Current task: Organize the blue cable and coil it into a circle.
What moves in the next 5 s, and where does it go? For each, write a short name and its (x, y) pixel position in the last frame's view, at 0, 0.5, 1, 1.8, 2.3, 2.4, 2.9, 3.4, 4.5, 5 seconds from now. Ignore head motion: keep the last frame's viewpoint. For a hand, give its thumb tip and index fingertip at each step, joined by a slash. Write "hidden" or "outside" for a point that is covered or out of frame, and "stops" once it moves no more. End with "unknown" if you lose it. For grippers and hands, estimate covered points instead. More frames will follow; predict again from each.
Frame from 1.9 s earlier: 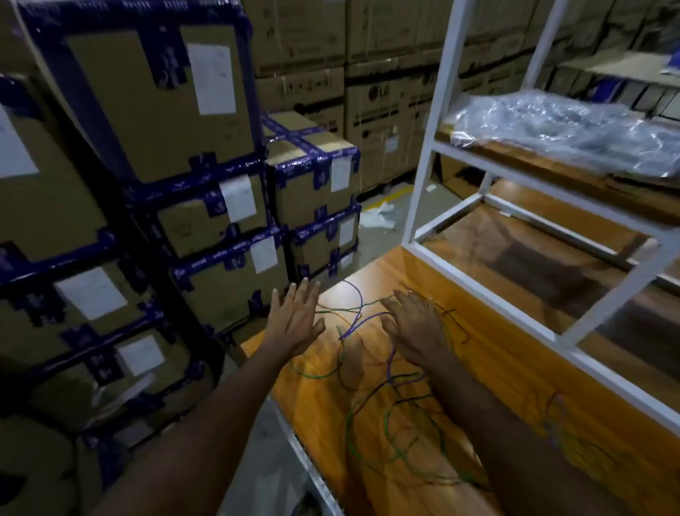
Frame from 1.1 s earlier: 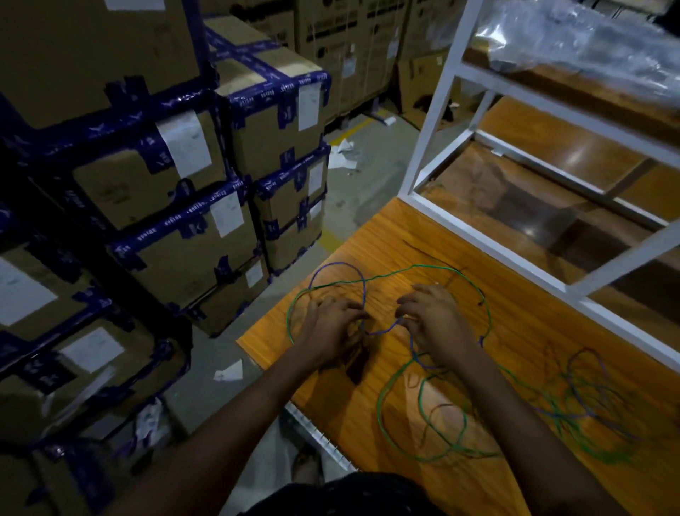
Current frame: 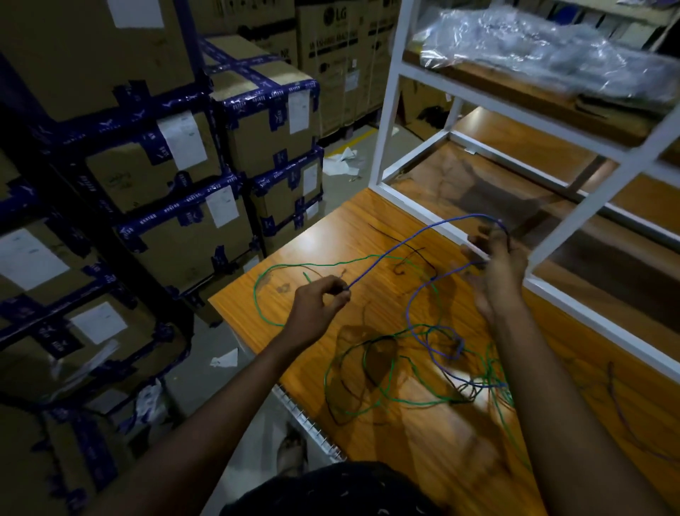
blue cable: (436, 226) (407, 209) (372, 216) (376, 271) (376, 260) (370, 258) (337, 197) (357, 208) (339, 211) (356, 211)
left hand: (347, 293)/(346, 294) (319, 247)/(328, 255) (269, 215)/(282, 222) (320, 223)/(334, 235) (350, 254)/(360, 267) (348, 249)/(353, 262) (281, 178)/(288, 186) (310, 175)/(322, 186) (300, 189)/(301, 196) (327, 181)/(336, 199)
right hand: (487, 228)/(476, 232) (398, 296)/(405, 284) (416, 305)/(435, 313) (411, 258)/(413, 257) (400, 208)/(415, 221) (402, 218)/(417, 229) (451, 283)/(458, 289) (452, 277)/(469, 276) (479, 287)/(494, 293) (475, 277)/(473, 271)

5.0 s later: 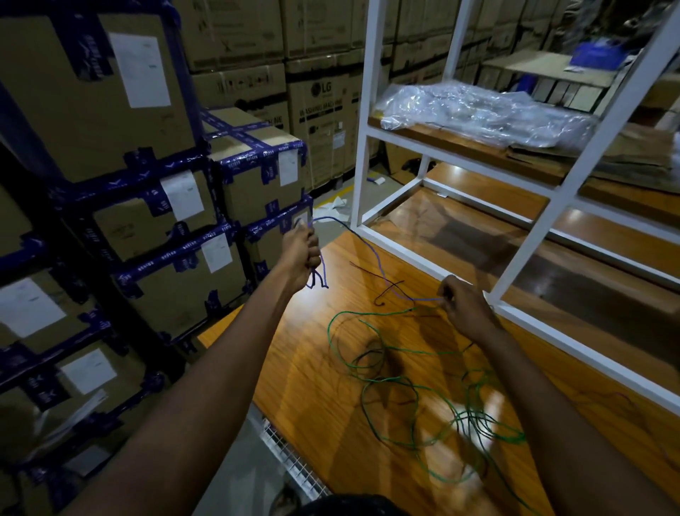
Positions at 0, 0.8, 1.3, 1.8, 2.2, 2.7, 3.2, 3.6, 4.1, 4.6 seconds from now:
blue cable: (329, 247) (371, 301) (327, 259) (334, 256) (352, 274) (376, 304) (358, 312) (334, 258) (348, 267) (374, 300)
left hand: (303, 222)/(310, 237) (367, 266)/(366, 279) (303, 231)/(295, 237) (299, 234)/(311, 245) (339, 243)/(348, 259) (376, 271)/(377, 286) (342, 264)/(331, 273) (294, 239)/(297, 248) (322, 241)/(328, 252) (365, 264)/(369, 280)
right hand: (442, 302)/(439, 297) (382, 269)/(397, 265) (436, 316)/(456, 323) (428, 320)/(444, 312) (400, 289)/(400, 285) (390, 279)/(410, 273) (445, 314)/(463, 321) (470, 332)/(493, 346) (433, 310)/(452, 305) (398, 261)/(415, 268)

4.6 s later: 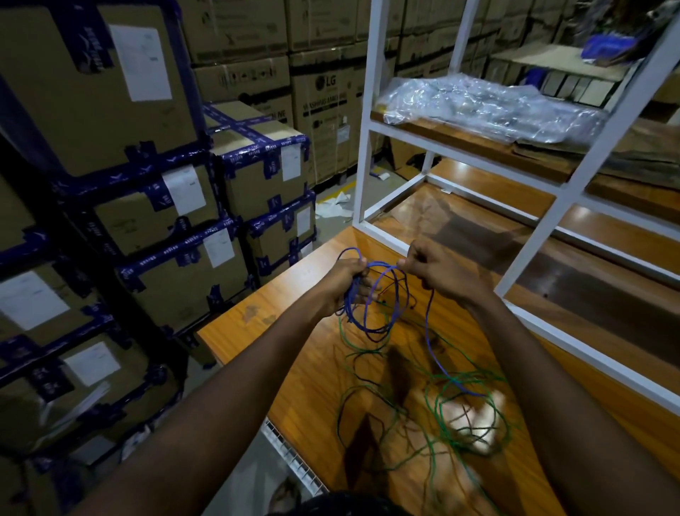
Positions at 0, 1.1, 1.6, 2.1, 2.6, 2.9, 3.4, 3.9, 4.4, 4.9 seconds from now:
blue cable: (374, 298) (358, 255) (350, 250) (356, 253) (358, 257) (358, 258) (367, 279) (371, 301) (362, 308) (351, 314)
left hand: (365, 261)/(368, 277) (321, 238)/(330, 250) (309, 236)/(324, 249) (314, 242)/(330, 252) (317, 245)/(334, 255) (323, 243)/(336, 255) (334, 256)/(339, 266) (335, 284)/(346, 276) (333, 284)/(341, 285) (322, 290)/(336, 286)
right hand: (398, 259)/(415, 266) (447, 297)/(444, 295) (398, 292)/(393, 287) (372, 286)/(384, 286) (362, 297)/(387, 284) (354, 295)/(381, 285) (371, 286)/(373, 290) (390, 259)/(380, 262) (380, 268)/(368, 276) (353, 267)/(350, 284)

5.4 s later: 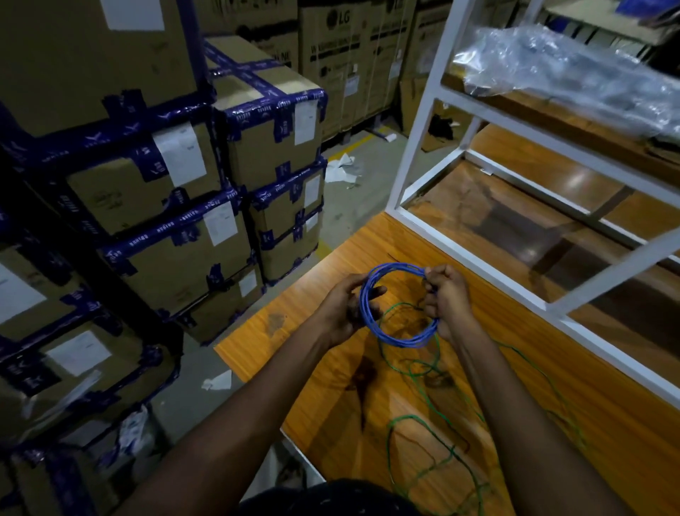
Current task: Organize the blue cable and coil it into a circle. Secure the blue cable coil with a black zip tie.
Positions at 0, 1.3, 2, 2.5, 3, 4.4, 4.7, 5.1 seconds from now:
blue cable: (399, 305) (355, 303) (363, 313) (363, 309) (366, 299) (379, 319) (377, 322) (373, 323)
black zip tie: hidden (424, 297) (427, 279) (391, 259) (375, 292) (359, 280) (363, 284) (366, 284)
left hand: (369, 279)/(384, 286) (326, 285)/(325, 289) (334, 292)/(333, 298) (336, 289)/(337, 296) (340, 282)/(340, 287) (349, 286)/(358, 289) (354, 284)/(363, 291) (355, 281)/(366, 289)
right hand: (428, 273)/(434, 280) (427, 283)/(437, 298) (434, 291)/(440, 298) (394, 273)/(395, 264) (387, 298)/(387, 294) (366, 267)/(370, 263) (363, 273)/(363, 276) (365, 270)/(365, 274)

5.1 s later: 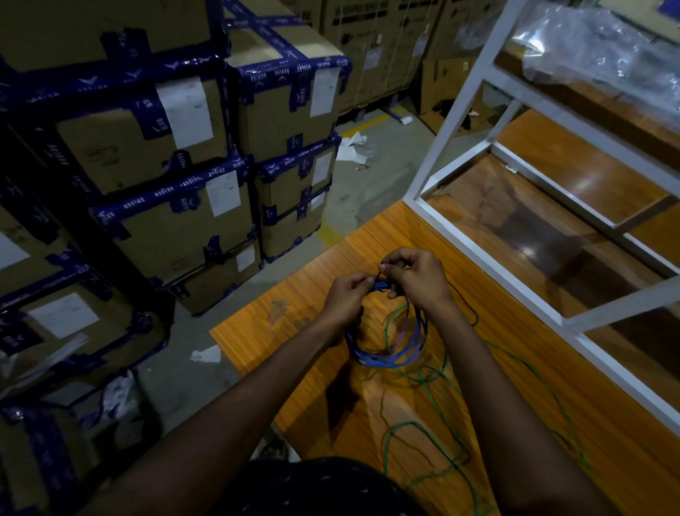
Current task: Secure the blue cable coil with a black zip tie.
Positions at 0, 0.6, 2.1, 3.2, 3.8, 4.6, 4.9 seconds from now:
blue cable: (386, 325) (366, 273) stops
black zip tie: (382, 281) (388, 283) (394, 288) stops
left hand: (370, 276)/(381, 285) (376, 273)/(377, 270) (387, 274)/(388, 270) stops
right hand: (383, 266)/(384, 270) (400, 280)/(395, 276) (405, 287)/(405, 282) stops

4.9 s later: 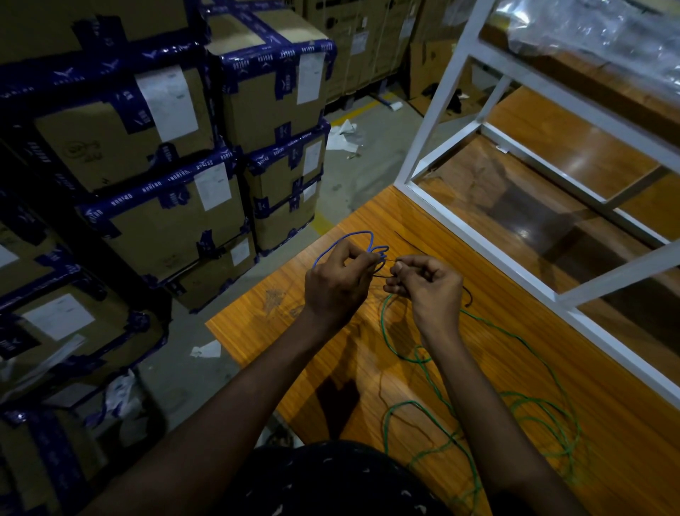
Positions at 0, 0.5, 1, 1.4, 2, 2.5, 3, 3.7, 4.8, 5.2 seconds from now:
blue cable: (354, 255) (355, 256) (359, 253) (361, 256) (359, 255) (357, 252) (361, 256) (382, 279) (383, 277) (389, 289)
black zip tie: (385, 269) (384, 271) (386, 271) (387, 271) (387, 273) (388, 270) (388, 271) (408, 263) stops
left hand: (374, 257)/(375, 252) (374, 257)/(374, 251) (382, 259)/(382, 255) (383, 258)/(385, 252) (383, 261)/(382, 255) (384, 259)/(383, 254) (385, 262)/(386, 254) (389, 266)/(391, 260) (378, 276)/(378, 273) (384, 269)/(380, 270)
right hand: (398, 266)/(397, 262) (399, 265)/(398, 262) (391, 268)/(390, 266) (395, 266)/(394, 265) (398, 267)/(398, 266) (398, 265)/(396, 260) (396, 269)/(395, 265) (432, 249)/(434, 253) (423, 259)/(433, 247) (428, 243)/(444, 237)

